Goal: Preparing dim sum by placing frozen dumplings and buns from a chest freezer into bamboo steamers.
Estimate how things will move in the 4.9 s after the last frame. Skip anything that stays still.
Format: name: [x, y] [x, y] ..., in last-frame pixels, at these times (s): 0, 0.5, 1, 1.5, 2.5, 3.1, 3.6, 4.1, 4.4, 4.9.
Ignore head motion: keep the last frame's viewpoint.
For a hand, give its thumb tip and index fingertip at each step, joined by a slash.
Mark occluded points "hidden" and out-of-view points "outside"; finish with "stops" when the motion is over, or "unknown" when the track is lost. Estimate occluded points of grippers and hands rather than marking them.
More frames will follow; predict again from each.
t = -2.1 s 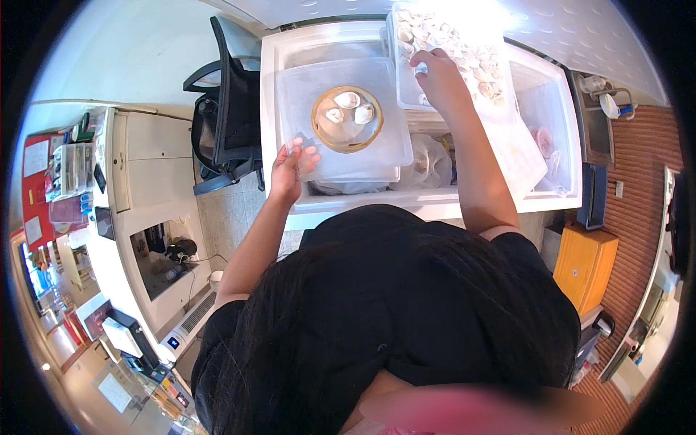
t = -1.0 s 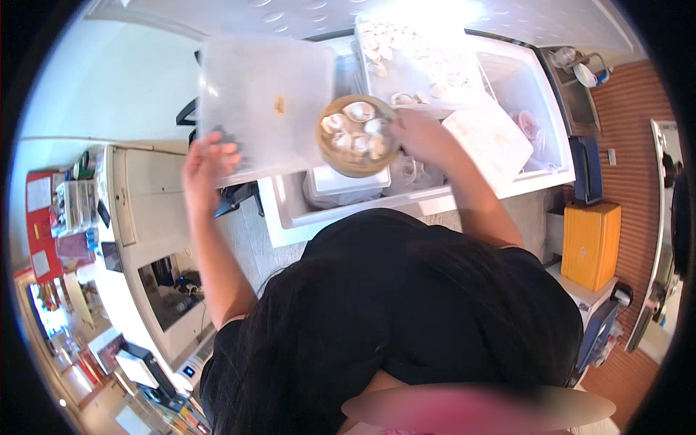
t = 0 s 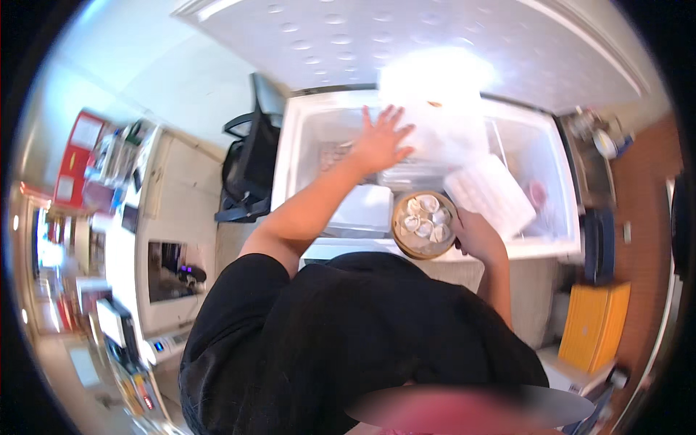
small bamboo steamer basket: [424, 224] [326, 226] [210, 350] [190, 388] [129, 421] [121, 400] [126, 389] stops
translucent plastic container lid: [433, 125] [440, 148] hidden hidden hidden hidden hidden hidden hidden hidden
small woven bamboo lid: hidden hidden hidden [122, 423] [119, 403] [104, 391] [117, 404] stops
left hand: [408, 149]/[411, 126] [294, 222]/[288, 208] [195, 367]/[191, 355] [184, 404]/[178, 393] [132, 431]/[132, 427] [123, 404]/[126, 404] [124, 395]/[127, 392] stops
right hand: [453, 220]/[455, 230] [345, 211]/[351, 214] [202, 336]/[214, 334] [178, 376]/[187, 374] [122, 386]/[121, 384] [110, 376]/[108, 370] [124, 386]/[122, 383] stops

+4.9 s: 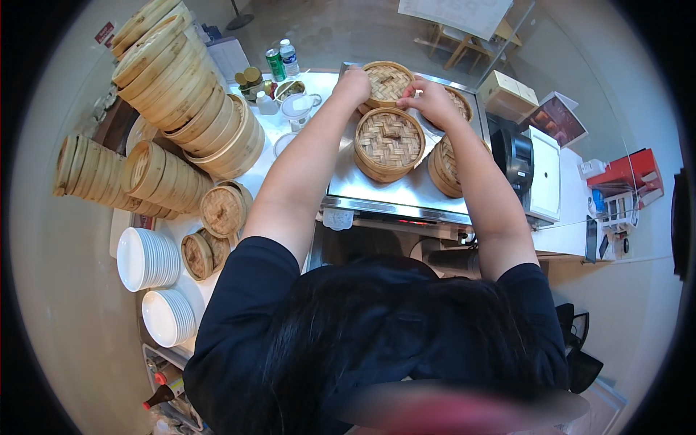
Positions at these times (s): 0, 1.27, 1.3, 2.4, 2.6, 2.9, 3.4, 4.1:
small woven bamboo lid: [387, 82] [390, 85] [389, 84] [376, 92] stops
large woven bamboo lid: [146, 48] [146, 48] [146, 48] [146, 48] [142, 49] [148, 48] [139, 42] [84, 96]
left hand: [363, 82]/[356, 74] [348, 87]/[341, 88] [349, 89]/[342, 90] [154, 68]/[128, 53] [132, 81]/[103, 69] [157, 70]/[138, 48] [139, 56]/[130, 55] [88, 121]/[76, 123]
right hand: [401, 105]/[408, 101] [394, 78]/[389, 64] [394, 79]/[388, 65] [374, 55]/[370, 37] [339, 75]/[327, 56] [298, 131]/[280, 121] [268, 124]/[252, 120] [165, 65]/[173, 43]

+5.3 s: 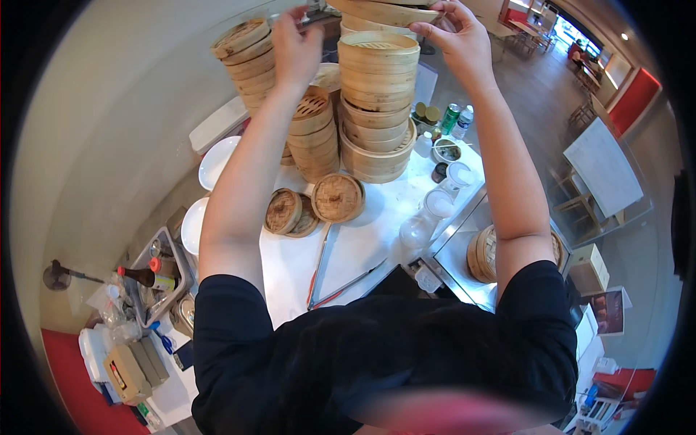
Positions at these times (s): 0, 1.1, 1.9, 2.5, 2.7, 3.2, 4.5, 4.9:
large woven bamboo lid: [383, 3] [375, 38] [308, 68] [273, 163] [298, 188] [316, 198] [312, 203] [312, 203]
large woven bamboo lid: [386, 14] [381, 62] [331, 87] [318, 142] [340, 181] [343, 216] stops
large bamboo steamer basket: [378, 50] [256, 119] [261, 280] [270, 287] [270, 287] [270, 287] [234, 290] [237, 281]
large bamboo steamer basket: [378, 79] [378, 79] [378, 79] [378, 79] [378, 79] [378, 79] [288, 350] [263, 340]
left hand: [332, 27]/[313, 9] [241, 164]/[219, 155] [254, 306]/[244, 288] [272, 214]/[231, 179] [304, 228]/[288, 185] [324, 238]/[327, 201] [239, 307]/[237, 297] [234, 344]/[230, 332]
right hand: [415, 28]/[432, 11] [395, 73]/[410, 58] [336, 105]/[346, 89] [328, 184]/[338, 169] [348, 222]/[355, 208] [373, 139]/[391, 116] [329, 347]/[323, 335] [301, 345]/[292, 336]

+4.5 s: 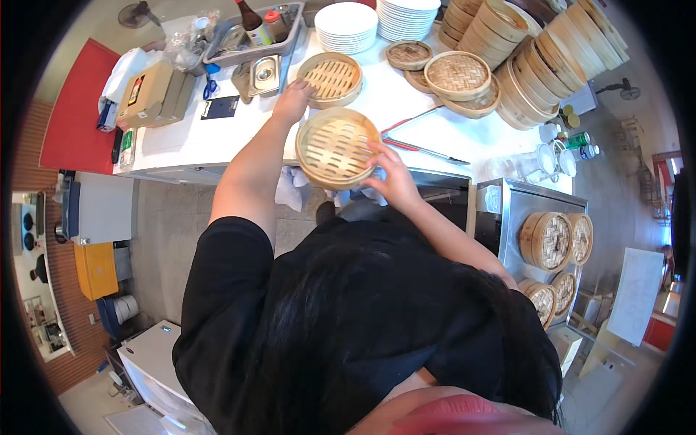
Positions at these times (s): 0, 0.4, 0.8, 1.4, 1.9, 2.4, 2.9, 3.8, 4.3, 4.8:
large bamboo steamer basket: [338, 148] [326, 130] [311, 129] stops
white parchment paper sheet: hidden hidden hidden hidden hidden hidden [195, 25] [104, 63] [78, 83] [84, 72]
left hand: [315, 98]/[321, 90] [283, 119]/[291, 106] [263, 134]/[271, 111] [147, 69]/[134, 60] [125, 78]/[127, 66] [106, 85]/[108, 79] [117, 73]/[120, 68] [92, 73]/[90, 74] [70, 95]/[67, 98] [75, 87]/[71, 88]
right hand: [368, 181]/[376, 165] [339, 165]/[342, 151] [304, 143]/[309, 113] [201, 97]/[200, 92] [201, 7]/[201, 6] [202, 14]/[204, 13] [200, 14]/[202, 11] [193, 12]/[196, 13] [196, 21]/[198, 15] [192, 10]/[193, 9]

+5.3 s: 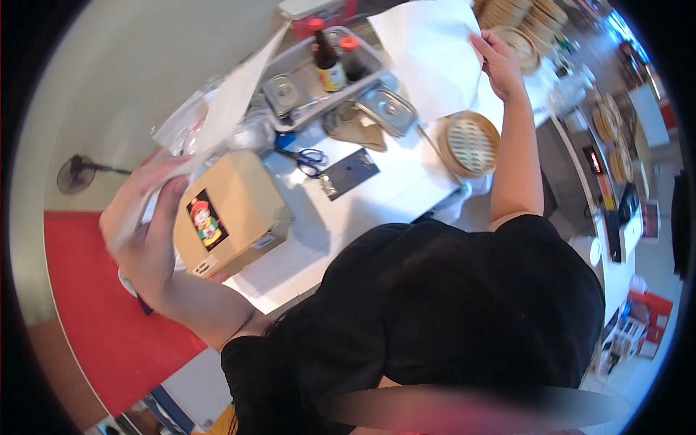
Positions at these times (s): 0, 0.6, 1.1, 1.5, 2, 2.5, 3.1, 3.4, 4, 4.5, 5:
large bamboo steamer basket: [447, 90] [447, 90] [447, 90] [447, 90] [447, 90] [447, 90] [447, 90] [447, 90] [450, 88] [458, 82] [560, 202]
white parchment paper sheet: [232, 100] [454, 62] [459, 54] [442, 49] [443, 61] [440, 89] [436, 85] [423, 93] [435, 89] [445, 80] [553, 196]
white parchment paper sheet: [428, 57] [460, 145] [458, 146] [456, 147] [459, 149] [465, 149] stops
left hand: [175, 184]/[172, 170] [462, 52]/[450, 54] [453, 41]/[438, 42] [441, 38]/[424, 39] [431, 55]/[428, 58] [419, 85]/[411, 81] [440, 86]/[436, 72] [424, 107]/[411, 76] [410, 84]/[402, 79] [417, 75]/[411, 79] [540, 160]/[535, 157]
right hand: [468, 36]/[463, 37] [480, 138]/[484, 117] [454, 165]/[446, 139] [454, 158]/[444, 137] [459, 146]/[449, 136] [446, 85]/[433, 82] [445, 113]/[428, 90] [441, 102]/[427, 84] [429, 113]/[411, 83] [464, 63]/[462, 52] [561, 233]/[564, 221]

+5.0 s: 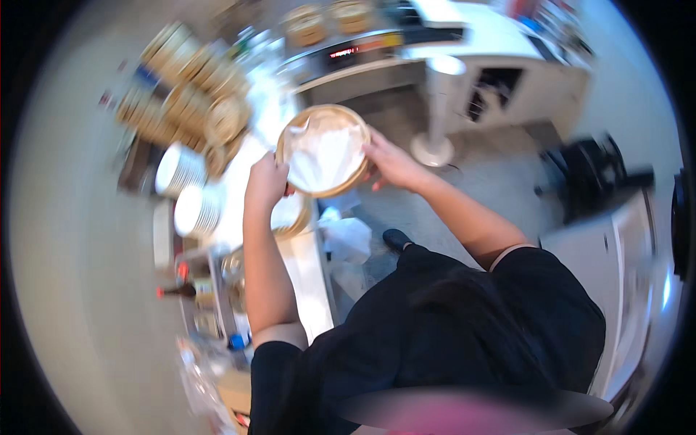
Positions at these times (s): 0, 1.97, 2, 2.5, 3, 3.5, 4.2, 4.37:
large bamboo steamer basket: [324, 150] [636, 316] [636, 316] [635, 328] [635, 326] [635, 325] [643, 329] [641, 325]
white parchment paper sheet: [324, 151] [626, 309] [626, 308] [621, 319] [619, 318] [619, 317] [640, 325] [638, 321]
white lidded plastic tray: hidden [632, 339] [632, 340] [642, 334] [646, 323] [643, 324] [639, 344] [639, 344]
left hand: [283, 165]/[284, 165] [635, 293]/[630, 290] [635, 292]/[630, 290] [630, 305]/[623, 301] [627, 305]/[621, 300] [627, 304]/[621, 299] [638, 320]/[634, 316] [636, 319]/[632, 316]
right hand: [363, 150]/[363, 133] [613, 353]/[609, 350] [613, 354]/[609, 351] [622, 336]/[620, 333] [626, 324]/[624, 321] [624, 325]/[622, 322] [611, 331]/[611, 326] [600, 333]/[600, 327]

